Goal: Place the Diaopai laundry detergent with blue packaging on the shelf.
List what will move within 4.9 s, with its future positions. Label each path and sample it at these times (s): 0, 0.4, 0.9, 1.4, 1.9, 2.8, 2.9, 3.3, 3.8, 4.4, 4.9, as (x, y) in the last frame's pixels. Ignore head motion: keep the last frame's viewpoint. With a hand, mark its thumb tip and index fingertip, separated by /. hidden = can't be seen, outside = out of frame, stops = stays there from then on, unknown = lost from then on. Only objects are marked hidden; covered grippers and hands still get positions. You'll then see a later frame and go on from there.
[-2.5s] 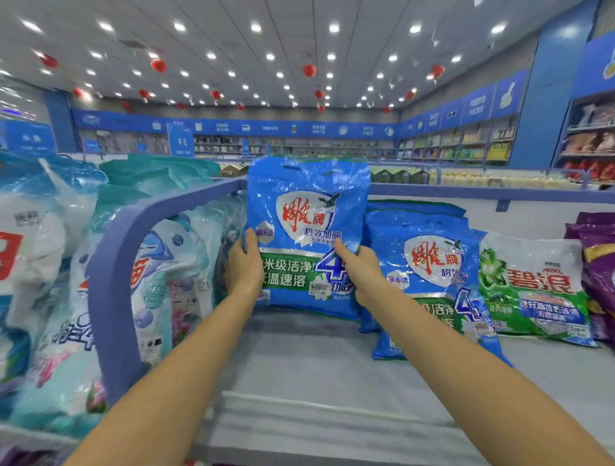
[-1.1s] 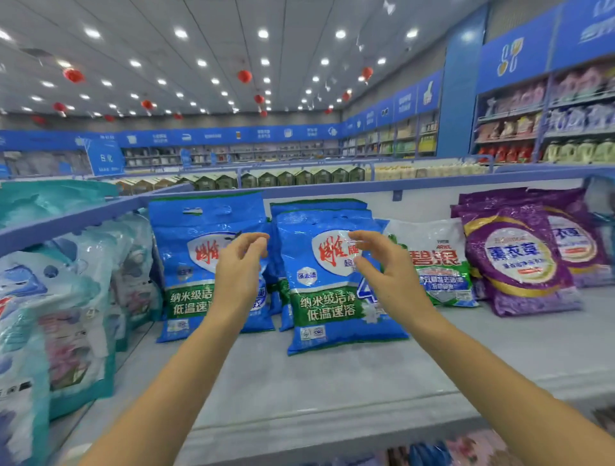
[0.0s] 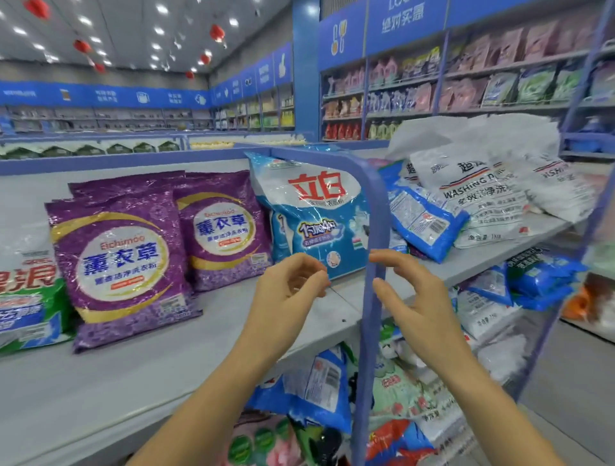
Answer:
blue Diaopai detergent bag: (421, 217) (421, 217) (421, 217) (425, 199) (463, 188) (424, 206) (424, 205) (418, 208) (462, 187) outside hidden
left hand: (325, 271)/(333, 276) (455, 267)/(455, 269) (412, 235)/(401, 237) (389, 245)/(388, 244) (450, 212)/(420, 218) (426, 207)/(389, 214) (433, 225)/(392, 228) (412, 241)/(404, 233) (452, 213)/(431, 225) unknown
right hand: (369, 278)/(361, 258) (464, 261)/(458, 244) (450, 232)/(444, 220) (436, 230)/(428, 225) (513, 180)/(484, 183) (434, 167)/(429, 174) (432, 167)/(430, 174) (435, 164)/(420, 176) (486, 187)/(459, 222) (395, 392)/(347, 458) unknown

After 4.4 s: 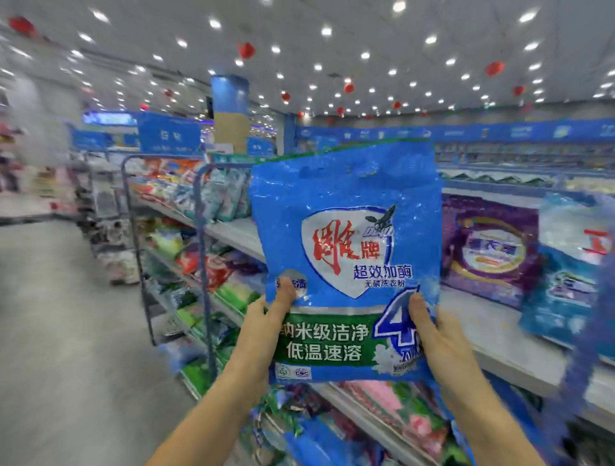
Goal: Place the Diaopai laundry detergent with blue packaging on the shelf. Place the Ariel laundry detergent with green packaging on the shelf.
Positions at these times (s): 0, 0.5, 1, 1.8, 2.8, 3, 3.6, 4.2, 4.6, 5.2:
blue Diaopai detergent bag: (350, 261) (179, 244) (225, 184) (269, 204) stops
left hand: (294, 275)/(305, 293) (137, 242)/(157, 259) (193, 184)/(199, 193) (249, 202)/(253, 208) (230, 220)/(226, 218) (235, 253)/(226, 255) (308, 400)/(293, 417) outside outside outside
right hand: (408, 287)/(390, 322) (210, 254)/(204, 271) (241, 191)/(237, 205) (269, 210)/(269, 213) (238, 238)/(238, 242) (188, 280)/(207, 299) outside unknown

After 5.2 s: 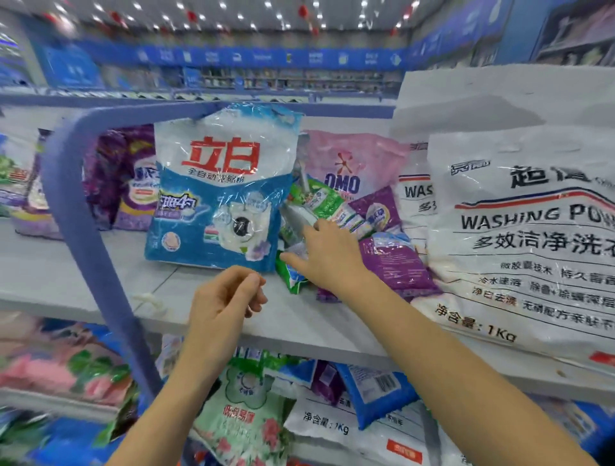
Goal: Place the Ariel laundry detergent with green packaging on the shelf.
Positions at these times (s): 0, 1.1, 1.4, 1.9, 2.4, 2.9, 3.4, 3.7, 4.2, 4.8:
green and white Ariel detergent bag: (317, 221) (406, 194) (365, 232) (337, 253) (335, 256) (302, 237) (126, 247) outside outside outside
left hand: (257, 277)/(266, 287) (326, 216)/(340, 221) (312, 227)/(321, 228) (307, 256)/(296, 244) (302, 254)/(287, 224) (251, 237)/(237, 227) (12, 275)/(42, 257) outside outside outside
right hand: (282, 248)/(307, 230) (438, 197)/(424, 192) (440, 187)/(400, 205) (403, 188)/(405, 227) (274, 167)/(298, 182) (402, 201)/(402, 195) (201, 237)/(195, 249) outside outside outside

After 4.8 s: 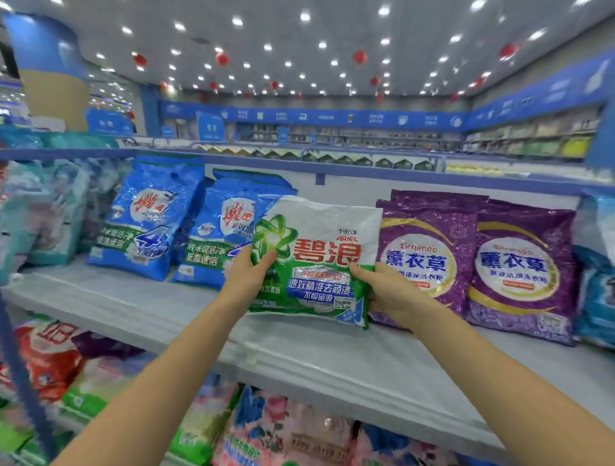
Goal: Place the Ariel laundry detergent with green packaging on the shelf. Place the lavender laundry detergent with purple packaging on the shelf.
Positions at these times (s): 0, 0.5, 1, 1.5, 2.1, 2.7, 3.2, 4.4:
green and white Ariel detergent bag: (313, 263) (328, 270) (324, 269) stops
left hand: (275, 248)/(271, 249) (292, 245)/(285, 247) (297, 244)/(281, 224) (273, 239)/(269, 228) (349, 365)/(357, 387) unknown
right hand: (345, 263)/(345, 272) (344, 270)/(355, 276) (363, 271)/(367, 267) (388, 254)/(394, 246) unknown

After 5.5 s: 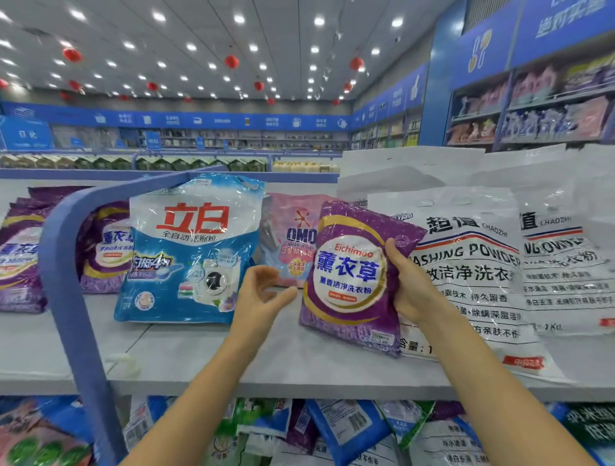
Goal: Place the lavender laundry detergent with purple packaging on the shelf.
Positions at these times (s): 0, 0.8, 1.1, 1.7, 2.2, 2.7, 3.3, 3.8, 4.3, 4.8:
purple lavender detergent bag: (356, 277) (307, 278) (316, 273) (293, 271) (287, 279) (272, 263) (47, 349) outside outside (110, 236)
left hand: (303, 288)/(282, 270) (261, 273)/(266, 271) (275, 268)/(273, 264) (278, 292)/(267, 279) (271, 298)/(261, 287) (251, 287)/(244, 279) outside/(10, 395) outside outside (44, 260)/(39, 263)
right hand: (381, 238)/(355, 250) (340, 217)/(346, 182) (275, 194)/(288, 194) (354, 183)/(364, 188) (338, 202)/(335, 225) (344, 197)/(329, 208) (125, 367)/(108, 376) outside outside (106, 254)/(126, 248)

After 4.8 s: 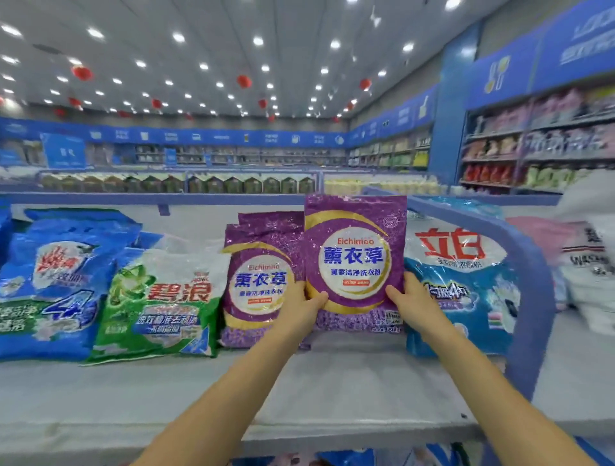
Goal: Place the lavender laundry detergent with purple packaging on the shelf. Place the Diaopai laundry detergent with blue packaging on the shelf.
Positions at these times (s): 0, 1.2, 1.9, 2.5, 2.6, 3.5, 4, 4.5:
purple lavender detergent bag: (354, 263) (349, 279) (352, 298) stops
blue Diaopai detergent bag: outside outside outside (384, 442) (384, 446) outside (396, 438) (329, 350)
left hand: (325, 291)/(322, 295) (337, 339)/(335, 327) outside outside/(257, 465) outside/(264, 461) outside/(268, 465) outside outside/(275, 425)
right hand: (386, 283)/(389, 275) (376, 323)/(366, 296) outside/(385, 456) outside/(389, 446) outside/(382, 431) outside (444, 401)/(424, 410) (391, 297)/(407, 352)

